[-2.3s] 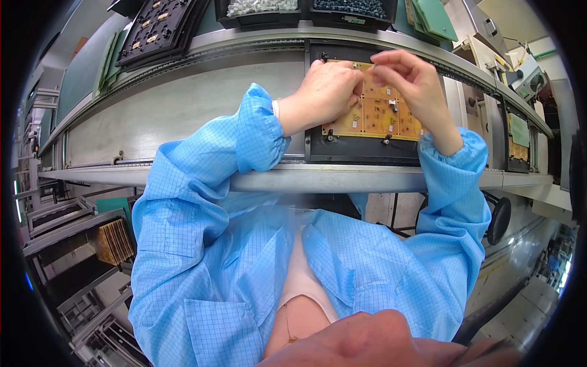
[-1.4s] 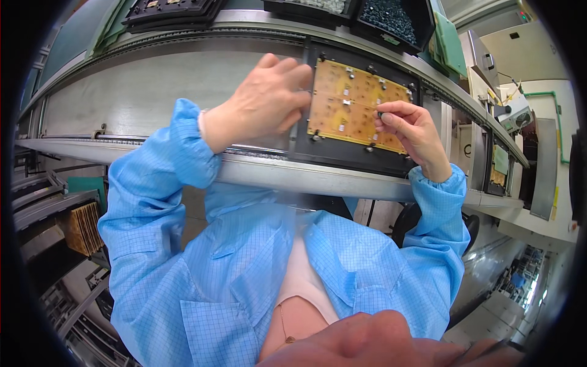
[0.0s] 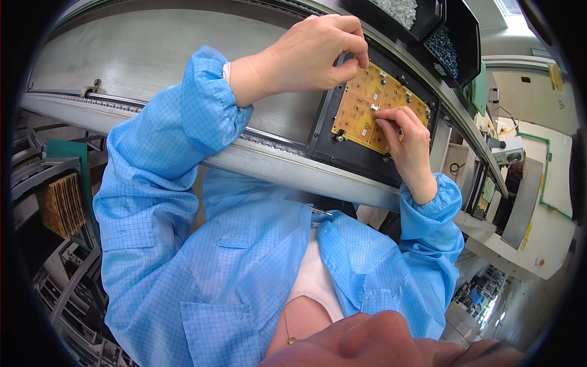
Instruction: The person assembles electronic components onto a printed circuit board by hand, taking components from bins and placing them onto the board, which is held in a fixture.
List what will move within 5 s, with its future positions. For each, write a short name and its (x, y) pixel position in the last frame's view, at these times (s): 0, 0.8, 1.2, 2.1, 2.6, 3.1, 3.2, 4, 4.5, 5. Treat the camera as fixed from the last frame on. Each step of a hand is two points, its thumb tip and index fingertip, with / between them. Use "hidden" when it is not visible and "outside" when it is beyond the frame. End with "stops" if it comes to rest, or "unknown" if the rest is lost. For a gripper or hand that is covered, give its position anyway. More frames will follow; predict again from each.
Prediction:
green notched cover plate: hidden hidden hidden hidden outside outside outside outside (355, 72) (351, 69)
left hand: (353, 63)/(357, 62) (343, 60)/(348, 62) (338, 49)/(345, 52) (326, 41)/(336, 41) outside unknown
right hand: (382, 120)/(382, 114) (380, 121)/(382, 117) (384, 118)/(384, 112) (381, 117)/(383, 115) (420, 140)/(421, 140) (446, 163)/(448, 160) (444, 155)/(441, 153) (399, 106)/(384, 110) (402, 96)/(383, 100) (399, 97)/(383, 102)

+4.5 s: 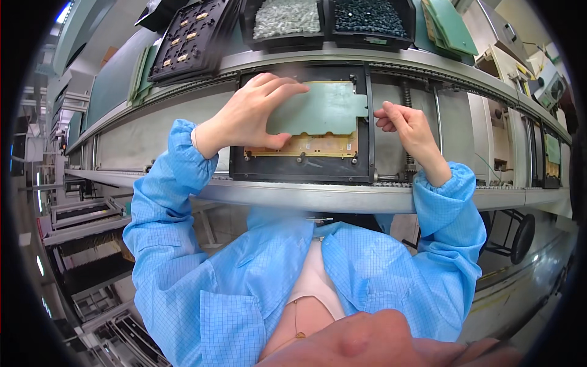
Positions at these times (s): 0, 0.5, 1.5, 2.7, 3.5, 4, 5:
green notched cover plate: (312, 108) (310, 107) (321, 121) (333, 112) (320, 104) (322, 102) (336, 102)
left hand: (284, 132)/(307, 89) (282, 130)/(302, 87) (276, 145)/(284, 93) (278, 137)/(284, 93) (252, 125)/(253, 101) (250, 122)/(254, 104) (260, 122)/(269, 106)
right hand: (386, 104)/(376, 114) (381, 107)/(375, 116) (389, 142)/(394, 106) (393, 140)/(397, 106) (381, 121)/(385, 114) (380, 119)/(384, 115) (399, 122)/(400, 118)

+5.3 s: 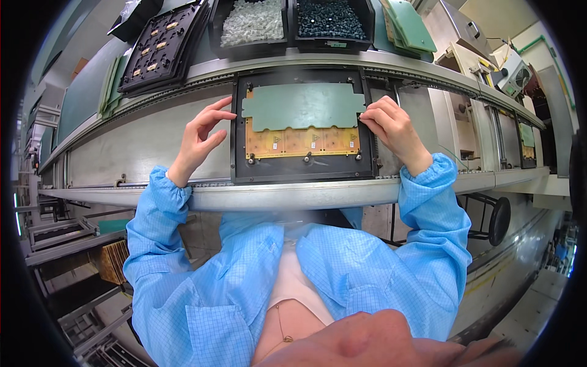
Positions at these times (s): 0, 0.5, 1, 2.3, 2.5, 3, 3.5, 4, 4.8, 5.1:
black board fixture: (303, 126) (330, 141) (422, 146) (464, 144) stops
yellow circuit board panel: (303, 124) (336, 142) (427, 148) (465, 145) stops
green notched cover plate: (304, 106) (356, 112) (429, 130) (464, 132) stops
black board fixture: (161, 45) (161, 45) (161, 45) (264, 140) (287, 130) (293, 136) (330, 112) (355, 107) (300, 134) (300, 134)
yellow circuit board panel: hidden hidden hidden hidden hidden hidden hidden (131, 257) (224, 115) (326, 59)
left hand: (225, 133)/(235, 117) (289, 141)/(299, 116) (199, 63)/(180, 67) (207, 160)/(208, 133) (232, 138)/(236, 116) (239, 138)/(241, 118) (166, 194)/(158, 187) (149, 245)/(137, 252) (227, 163)/(237, 154) (244, 127)/(251, 120)
right hand: (366, 119)/(368, 115) (319, 187)/(312, 168) (364, 173)/(376, 170) (337, 108)/(322, 118) (359, 109)/(345, 117) (364, 118)/(352, 123) (406, 96)/(403, 87) (397, 78)/(393, 65) (281, 94)/(270, 82) (376, 73)/(371, 50)

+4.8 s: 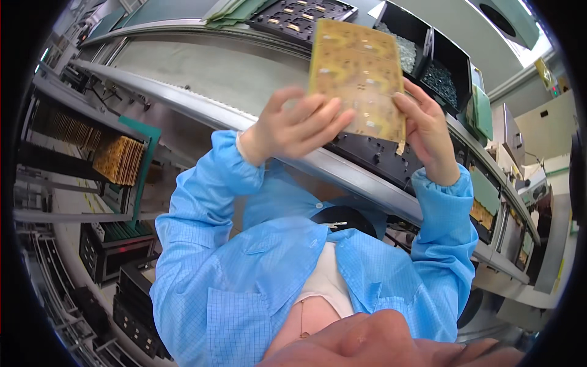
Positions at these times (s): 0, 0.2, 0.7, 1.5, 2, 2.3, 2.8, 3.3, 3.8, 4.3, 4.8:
yellow circuit board panel: (358, 81) (421, 92) (426, 110) (384, 117) (384, 127) (385, 126) (399, 126) stops
left hand: (322, 120)/(346, 115) (332, 105)/(342, 103) (323, 107)/(340, 103) (383, 90)/(383, 84) (373, 101)/(377, 88) (351, 100)/(357, 91) (336, 141)/(333, 124) (333, 137)/(322, 135) (376, 168)/(365, 149) (375, 171)/(363, 169) (372, 164)/(362, 154)
right hand: (398, 95)/(382, 83) (447, 120)/(447, 104) (454, 131)/(453, 116) (404, 99)/(400, 90) (411, 151)/(414, 141) (406, 166)/(410, 153) (414, 192)/(421, 182) (411, 179)/(416, 183) (434, 155)/(437, 155) (434, 134)/(437, 138) (432, 136)/(437, 138)

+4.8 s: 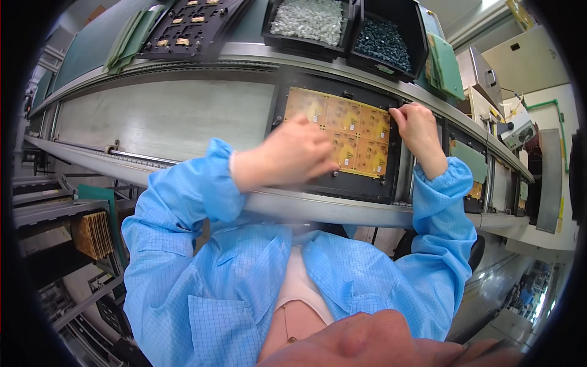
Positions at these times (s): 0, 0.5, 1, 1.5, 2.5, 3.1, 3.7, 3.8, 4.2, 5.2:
small white connector: hidden hidden hidden hidden hidden (326, 21) (349, 92) (352, 95) (350, 98) (351, 100)
small dark capacitor: hidden hidden hidden hidden hidden (383, 42) (389, 40) (390, 46) (376, 93) (374, 93)
left hand: (326, 165)/(314, 156) (297, 132)/(290, 121) (305, 130)/(286, 125) (297, 88)/(306, 82) (313, 26)/(305, 28) (321, 23)/(325, 20) (341, 89)/(338, 89) (344, 91)/(342, 93) (335, 96)/(336, 91) (341, 97)/(339, 93)
right hand: (392, 110)/(399, 110) (366, 90)/(370, 88) (363, 96)/(369, 95) (377, 104)/(380, 102) (345, 123)/(353, 112) (384, 50)/(383, 43) (394, 43)/(390, 40) (396, 50)/(389, 45) (381, 96)/(374, 89) (377, 97)/(373, 90)

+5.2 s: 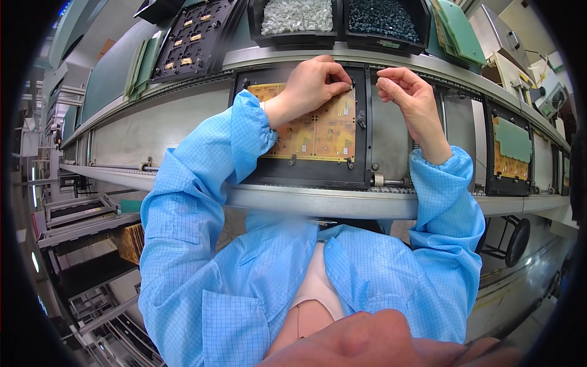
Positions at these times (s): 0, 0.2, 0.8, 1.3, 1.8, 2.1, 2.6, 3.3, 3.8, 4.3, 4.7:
small dark capacitor: (378, 76) (377, 78) (376, 80) (380, 83) (374, 75) (384, 84) (385, 91) (377, 100) (380, 100) (376, 95) (379, 101)
small white connector: hidden hidden hidden hidden hidden hidden (337, 32) (330, 82) (328, 80) (328, 79) (342, 95)
left hand: (348, 87)/(346, 83) (347, 87)/(346, 83) (348, 88)/(348, 84) (355, 87)/(354, 85) (349, 84)/(348, 82) (321, 26)/(320, 23) (332, 28)/(331, 25) (324, 86)/(330, 81) (321, 80)/(330, 77) (319, 78)/(327, 77) (333, 95)/(340, 91)
right hand: (382, 80)/(377, 73) (381, 83)/(377, 75) (381, 85)/(377, 78) (383, 87)/(378, 80) (379, 80)/(374, 74) (391, 90)/(386, 80) (396, 94)/(387, 87) (391, 103)/(388, 96) (396, 102)/(392, 89) (393, 101)/(382, 91) (400, 35)/(395, 27)

